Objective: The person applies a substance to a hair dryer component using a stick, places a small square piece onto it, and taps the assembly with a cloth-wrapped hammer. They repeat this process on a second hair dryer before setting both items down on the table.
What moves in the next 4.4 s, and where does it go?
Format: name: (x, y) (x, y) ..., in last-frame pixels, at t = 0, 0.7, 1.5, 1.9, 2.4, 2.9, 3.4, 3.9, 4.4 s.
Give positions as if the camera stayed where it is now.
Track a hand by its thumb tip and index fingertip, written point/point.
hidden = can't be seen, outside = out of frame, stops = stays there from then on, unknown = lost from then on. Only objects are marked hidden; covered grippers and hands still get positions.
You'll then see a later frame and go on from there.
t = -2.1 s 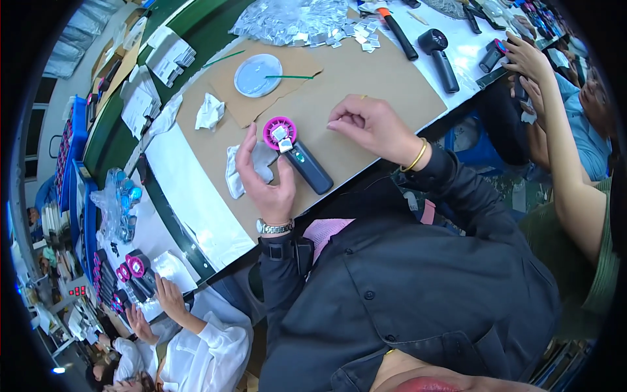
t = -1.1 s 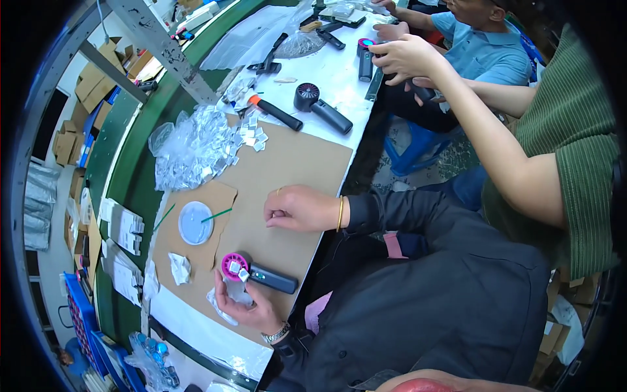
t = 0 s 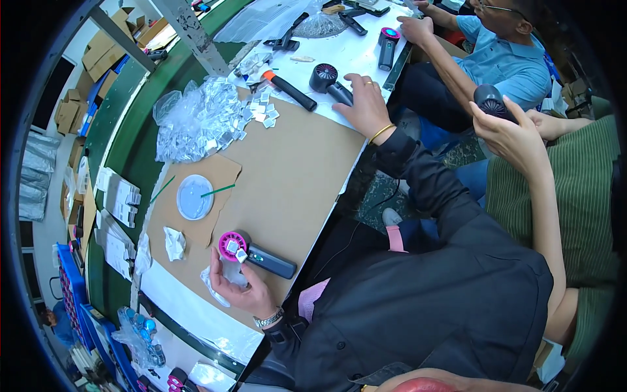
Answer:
black hair dryer with pink ring: (336, 88) (335, 88) (296, 165) (286, 200) (277, 212) (269, 228) (269, 234) (274, 232) (274, 230)
left hand: (242, 265)/(215, 258) (241, 268)/(213, 262) (248, 263)/(216, 260) (251, 259)/(217, 255) (252, 261)/(218, 255) (247, 241)/(223, 229) (242, 220)/(234, 218) (243, 209)/(232, 219) (244, 213)/(233, 223)
right hand: (337, 97)/(343, 82) (348, 88)/(332, 91) (307, 160)/(297, 152) (301, 202)/(288, 186) (292, 217)/(280, 201) (283, 225)/(272, 212) (273, 234)/(267, 212) (277, 244)/(264, 215) (274, 239)/(265, 217)

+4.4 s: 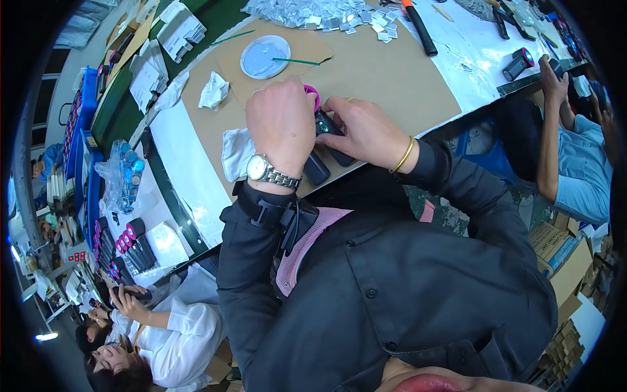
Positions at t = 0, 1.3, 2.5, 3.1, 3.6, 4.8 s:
thin green stick: (297, 61) (292, 57) (299, 46) (296, 41) (295, 45) (314, 49)
left hand: (311, 96)/(293, 99) (313, 132)/(312, 111) (313, 132)/(314, 112) (312, 133)/(312, 114) (315, 128)/(314, 114) (311, 136)/(310, 114)
right hand: (323, 138)/(327, 113) (307, 67)/(310, 54) (316, 40)/(319, 43) (316, 34)/(319, 42) (308, 40)/(317, 41) (353, 50)/(354, 47)

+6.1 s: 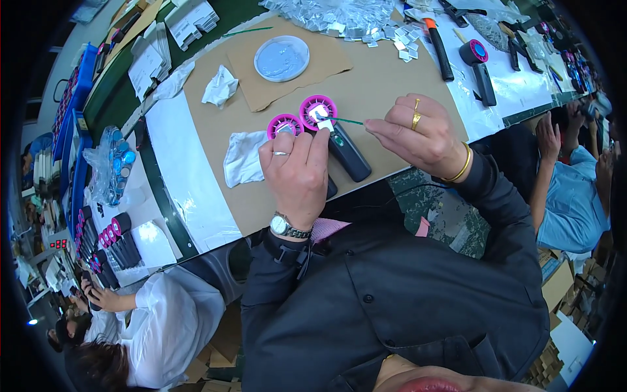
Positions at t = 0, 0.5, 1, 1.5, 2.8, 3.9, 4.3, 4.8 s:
thin green stick: (345, 121) (354, 112) (355, 129) (359, 127) (312, 65) stops
small silver square piece: hidden hidden hidden hidden (401, 55) (328, 102) (317, 104) (319, 109)
left hand: (321, 148)/(324, 131) (320, 144)/(324, 132) (324, 138)/(320, 132) (321, 136)/(317, 130) (326, 149)/(288, 106) (316, 121)/(311, 105) (317, 133)/(300, 93) (314, 135)/(295, 86)
right hand: (383, 133)/(371, 122) (387, 123)/(380, 112) (389, 136)/(383, 125) (398, 137)/(388, 129) (405, 54)/(408, 52) (335, 98)/(325, 95) (319, 97)/(317, 89) (317, 102)/(319, 97)

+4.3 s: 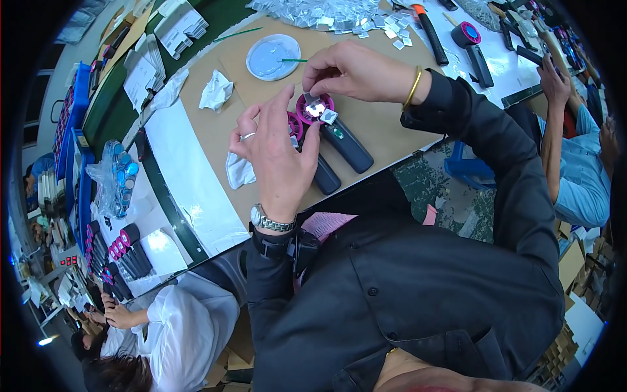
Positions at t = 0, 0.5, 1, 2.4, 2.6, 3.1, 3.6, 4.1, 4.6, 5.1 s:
black hair dryer with pink ring: (337, 133) (337, 133) (337, 133) (337, 133) (337, 133) (337, 133) (336, 131) (309, 143) (309, 143) (322, 148)
cloth-wrapped hammer with orange and black handle: (424, 21) (424, 21) (424, 21) (424, 21) (424, 21) (424, 21) (424, 21) (424, 21) (426, 20) (457, 28)
small silver square piece: (312, 99) (313, 104) (313, 107) (315, 110) (317, 113) (317, 126) stops
left hand: (315, 128)/(294, 91) (313, 131)/(289, 84) (313, 128)/(288, 80) (315, 123)/(291, 78) (315, 123)/(291, 79) (296, 141)/(263, 116) (287, 172)/(264, 155) (319, 186)/(239, 155) (302, 184)/(230, 159) (333, 169)/(296, 133)
right hand: (313, 92)/(311, 85) (313, 98)/(314, 93) (313, 101)/(315, 96) (312, 105)/(318, 95) (310, 105)/(317, 93) (336, 80)/(348, 74) (355, 152)/(356, 132) (356, 125)/(354, 113) (425, 30)/(433, 20) (462, 37)/(453, 31)

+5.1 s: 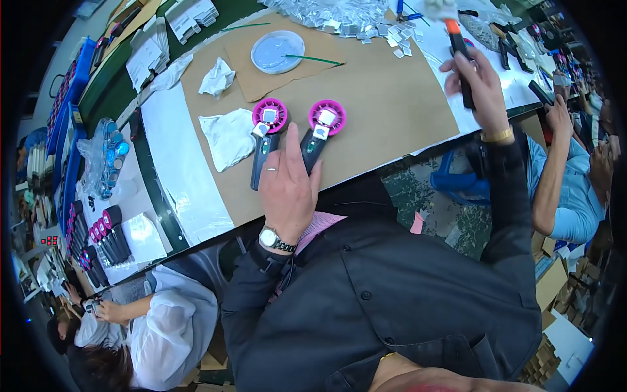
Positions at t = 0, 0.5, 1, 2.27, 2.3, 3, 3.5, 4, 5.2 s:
black hair dryer with pink ring: (265, 143) (265, 143) (265, 143) (265, 143) (265, 143) (265, 143) (265, 143) (269, 143) (305, 148)
black hair dryer with pink ring: (315, 142) (325, 145) (324, 143) hidden hidden (301, 176) (199, 175) stops
cloth-wrapped hammer with orange and black handle: (457, 41) (412, 150) (396, 142) (429, 144) (428, 147) (396, 133) (383, 133) (403, 139) (377, 139)
small silver square piece: (326, 118) (326, 118) (326, 118) (326, 118) (326, 118) (308, 150) (188, 156) stops
left hand: (323, 165)/(291, 125) (331, 161)/(309, 128) (332, 159)/(311, 126) unknown
right hand: (460, 50)/(452, 44) (432, 179)/(422, 144) (425, 167)/(410, 139) (443, 165)/(437, 135) (444, 166)/(439, 137) (419, 160)/(409, 128) (410, 157)/(399, 126) (400, 169)/(396, 137) (412, 167)/(393, 139)

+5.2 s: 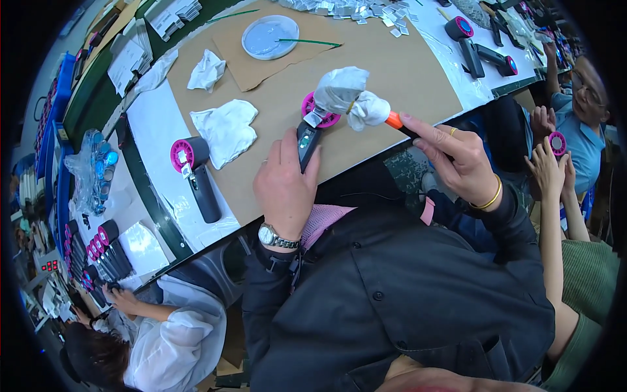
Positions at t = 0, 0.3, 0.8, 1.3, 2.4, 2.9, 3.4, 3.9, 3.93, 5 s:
cloth-wrapped hammer with orange and black handle: (392, 119) (393, 115) (410, 110) (413, 107) (443, 65) (423, 23) stops
left hand: (316, 151)/(294, 130) (316, 149)/(294, 130) (317, 150)/(297, 131) (317, 148)/(297, 129) (315, 145)/(283, 124) (319, 154)/(277, 128) (327, 148)/(279, 114) (290, 139)/(276, 107) (290, 139)/(277, 106) (306, 132)/(289, 95)
right hand: (423, 146)/(404, 118) (426, 143)/(408, 114) (435, 141)/(419, 109) (433, 137)/(420, 106) (457, 89)/(442, 64) (435, 22)/(421, 27) (408, 54)/(410, 41) (326, 144)/(330, 123) (325, 143)/(328, 122) (318, 113)/(310, 98)

